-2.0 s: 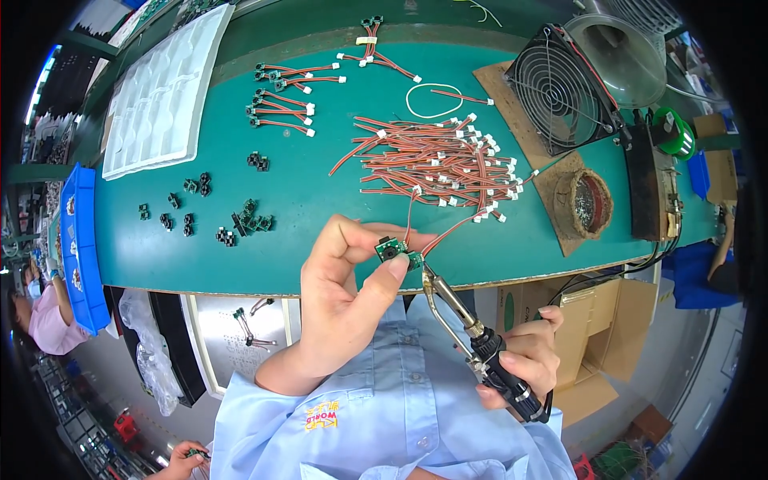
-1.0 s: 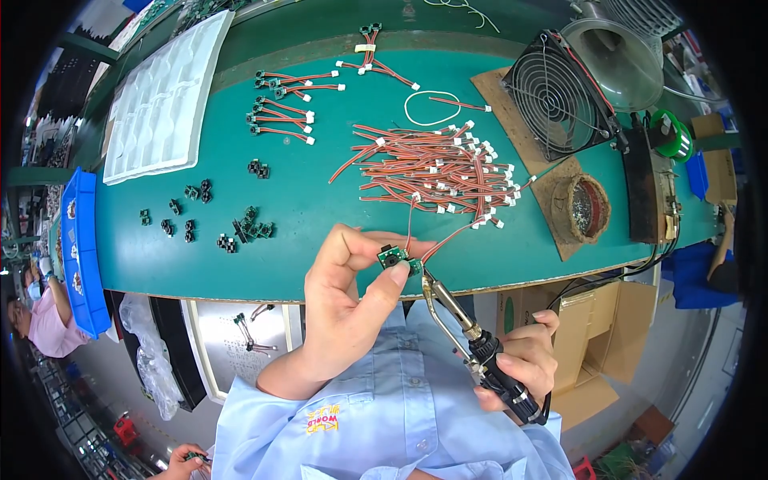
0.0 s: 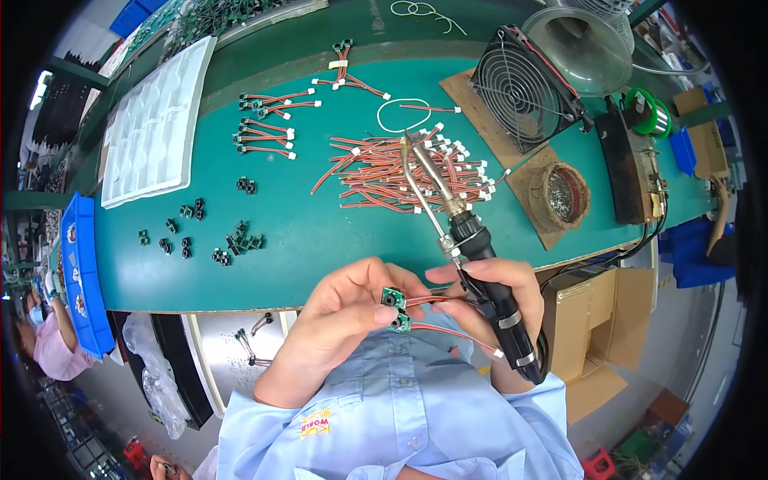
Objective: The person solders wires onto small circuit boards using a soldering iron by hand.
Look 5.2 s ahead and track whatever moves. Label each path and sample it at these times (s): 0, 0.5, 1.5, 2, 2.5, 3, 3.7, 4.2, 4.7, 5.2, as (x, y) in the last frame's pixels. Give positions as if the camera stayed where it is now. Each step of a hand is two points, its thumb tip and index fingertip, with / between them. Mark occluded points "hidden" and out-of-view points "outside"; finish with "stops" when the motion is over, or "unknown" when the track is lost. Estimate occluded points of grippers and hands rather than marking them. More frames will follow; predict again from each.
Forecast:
soldering iron with black handle: (472, 240) (565, 293) (460, 339) (465, 339) (469, 339) (560, 285) (466, 340) (466, 339) (470, 340) (560, 274)
pair of green circuit boards with red wires: (414, 313) (399, 273) hidden hidden (399, 262) (405, 269) (402, 258) stops
left hand: (391, 315)/(389, 293) (382, 286)/(356, 280) unknown
right hand: (448, 311)/(475, 260) (510, 308)/(547, 283) (451, 380)/(467, 352) unknown

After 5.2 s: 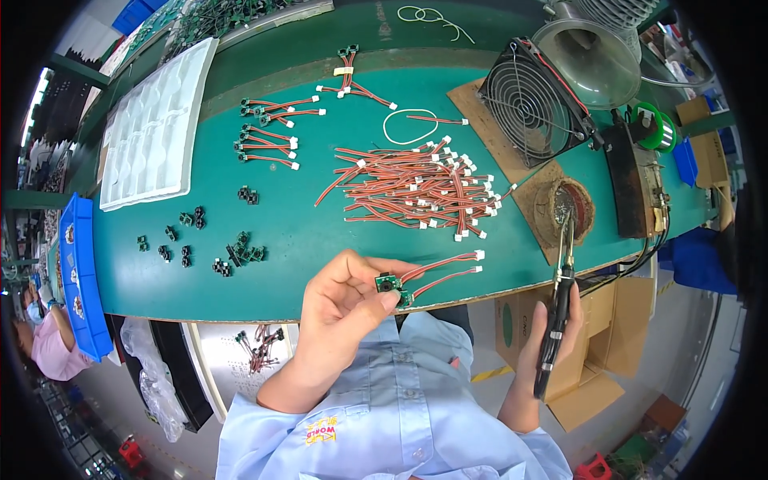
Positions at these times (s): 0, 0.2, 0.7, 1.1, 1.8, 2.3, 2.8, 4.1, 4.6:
soldering iron with black handle: (562, 292) (523, 349) (474, 358) (476, 358) (562, 329) (477, 362) (476, 362) (568, 285) (446, 280)
pair of green circuit boards with red wires: (410, 283) (406, 280) (410, 282) (408, 281) (405, 286) (409, 283) (410, 285) (405, 308) (388, 276)
left hand: (393, 303)/(370, 292) (396, 304)/(373, 293) (397, 308)/(377, 296) (399, 307)/(379, 298) (393, 309)/(366, 294) (395, 312)/(373, 297) (398, 313)/(376, 300) (366, 316)/(374, 294) (327, 304)/(343, 287)
right hand: (543, 320)/(572, 303) (518, 372)/(540, 337) (469, 397)/(482, 366) (472, 397)/(485, 365) (534, 352)/(567, 323) (468, 402)/(480, 375) (468, 401)/(479, 374) (523, 334)/(564, 300) (419, 387)/(459, 325)

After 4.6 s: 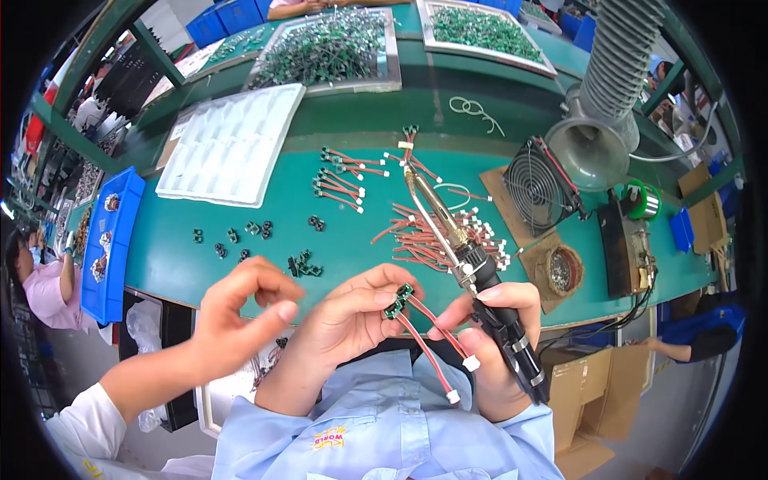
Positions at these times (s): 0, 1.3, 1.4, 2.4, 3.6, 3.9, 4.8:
soldering iron with black handle: (476, 270) (370, 264) (365, 268) (273, 294) (454, 292) (462, 292) (428, 293)
pair of green circuit boards with red wires: (412, 316) (345, 327) (344, 327) (292, 363) (158, 426) stops
left hand: (389, 296)/(401, 287) (294, 377)/(297, 416) (288, 377)/(290, 416) (214, 396)/(197, 388) (207, 195)/(200, 182) (232, 197)/(218, 171) (232, 189)/(225, 181)
right hand: (452, 347)/(482, 296) (322, 351)/(364, 350) (318, 355)/(360, 353) (266, 407)/(300, 353) (441, 316)/(449, 294) (438, 300)/(444, 278) (412, 296)/(422, 277)

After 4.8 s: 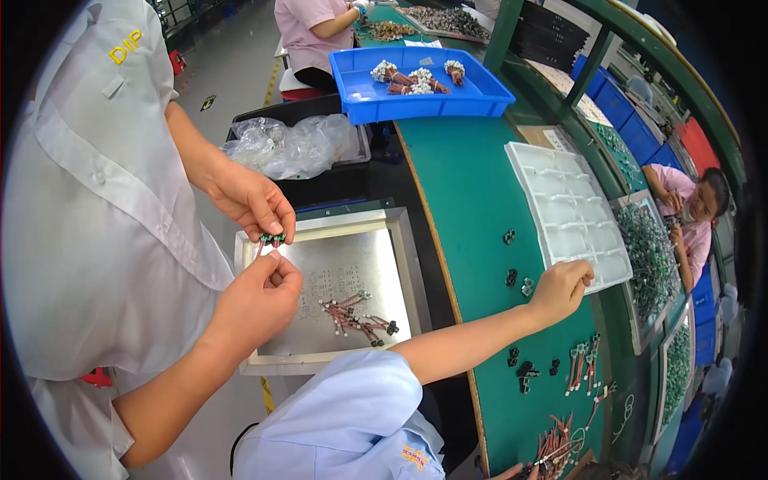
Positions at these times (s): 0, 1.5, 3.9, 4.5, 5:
soldering iron with black handle: (528, 470) (526, 477) (528, 473) (518, 474) outside
left hand: (577, 282)/(587, 279) (620, 218)/(621, 221) unknown
right hand: (523, 461)/(537, 461) (524, 469)/(534, 469) (523, 464)/(535, 464) (501, 471)/(519, 470) outside

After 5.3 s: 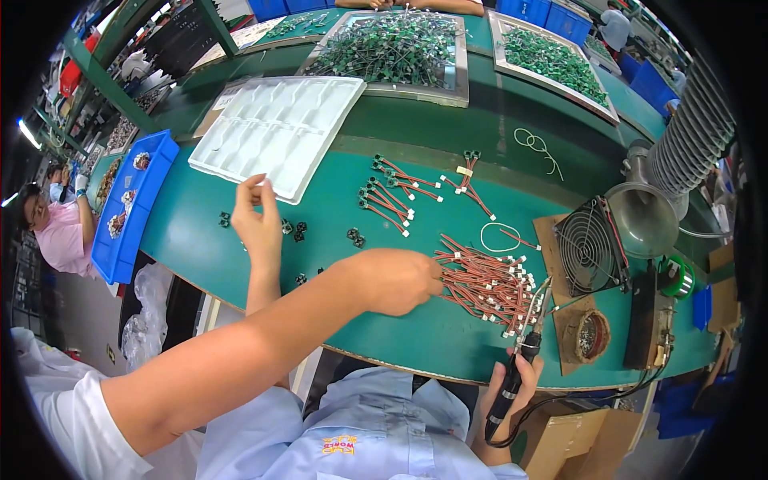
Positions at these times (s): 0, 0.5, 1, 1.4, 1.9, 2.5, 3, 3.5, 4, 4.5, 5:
soldering iron with black handle: (524, 350) (525, 346) (528, 344) (530, 343) (530, 342) (531, 341) (532, 340) (530, 351) (533, 349) (532, 342) (488, 298)
pair of green circuit boards with red wires: (379, 205) (381, 205) (335, 302) (322, 332) (320, 345) (321, 340) (320, 326) (341, 193) (378, 201) (382, 208) (382, 208)
left hand: (267, 186)/(265, 179) (363, 211)/(361, 188) (338, 303)/(354, 252) (299, 330)/(356, 282) (297, 337)/(357, 287) (298, 326)/(359, 291) (296, 310)/(353, 281) (320, 192)/(316, 167) (362, 212)/(350, 188) (348, 211)/(339, 192) (371, 250)/(370, 236)
right hand: (493, 365)/(511, 359) (496, 360)/(512, 354) (499, 358)/(514, 351) (501, 357)/(516, 348) (501, 355)/(518, 347) (502, 356)/(519, 346) (503, 354)/(520, 344) (518, 342)/(533, 334) (522, 349)/(537, 336) (506, 355)/(521, 346) (473, 321)/(476, 306)

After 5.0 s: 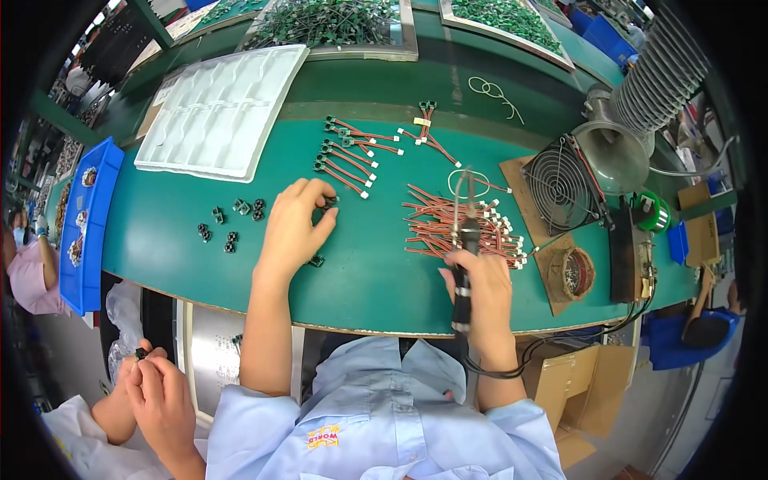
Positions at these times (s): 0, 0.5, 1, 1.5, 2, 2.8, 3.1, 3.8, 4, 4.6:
soldering iron with black handle: (466, 246) (460, 237) (455, 262) (450, 259) (453, 273) (472, 240) (471, 239) (467, 241) (467, 233) (471, 241)
red wires with white connectors: hidden (433, 255) (420, 306) (417, 306) (427, 298) (440, 253) (438, 254) (441, 267) (439, 268) (441, 280)
pair of small green boards with black sockets: (328, 203) (337, 207) (337, 207) (337, 207) (337, 207) (337, 207) (337, 207) (337, 207) (333, 206) (367, 261)
left hand: (333, 215)/(329, 202) (381, 241)/(379, 223) (404, 309)/(403, 308) (394, 304)/(398, 301) (407, 303)/(406, 299) (417, 265)/(407, 259) (419, 270)/(408, 264) (356, 235)/(354, 226) (327, 212)/(321, 198) (349, 272)/(359, 257)
right hand: (454, 273)/(455, 255) (439, 277)/(443, 252) (422, 313)/(439, 289) (417, 309)/(435, 283) (425, 309)/(444, 279) (449, 263)/(464, 239) (451, 264)/(465, 239) (434, 273)/(457, 250) (438, 272)/(465, 248) (439, 285)/(467, 254)

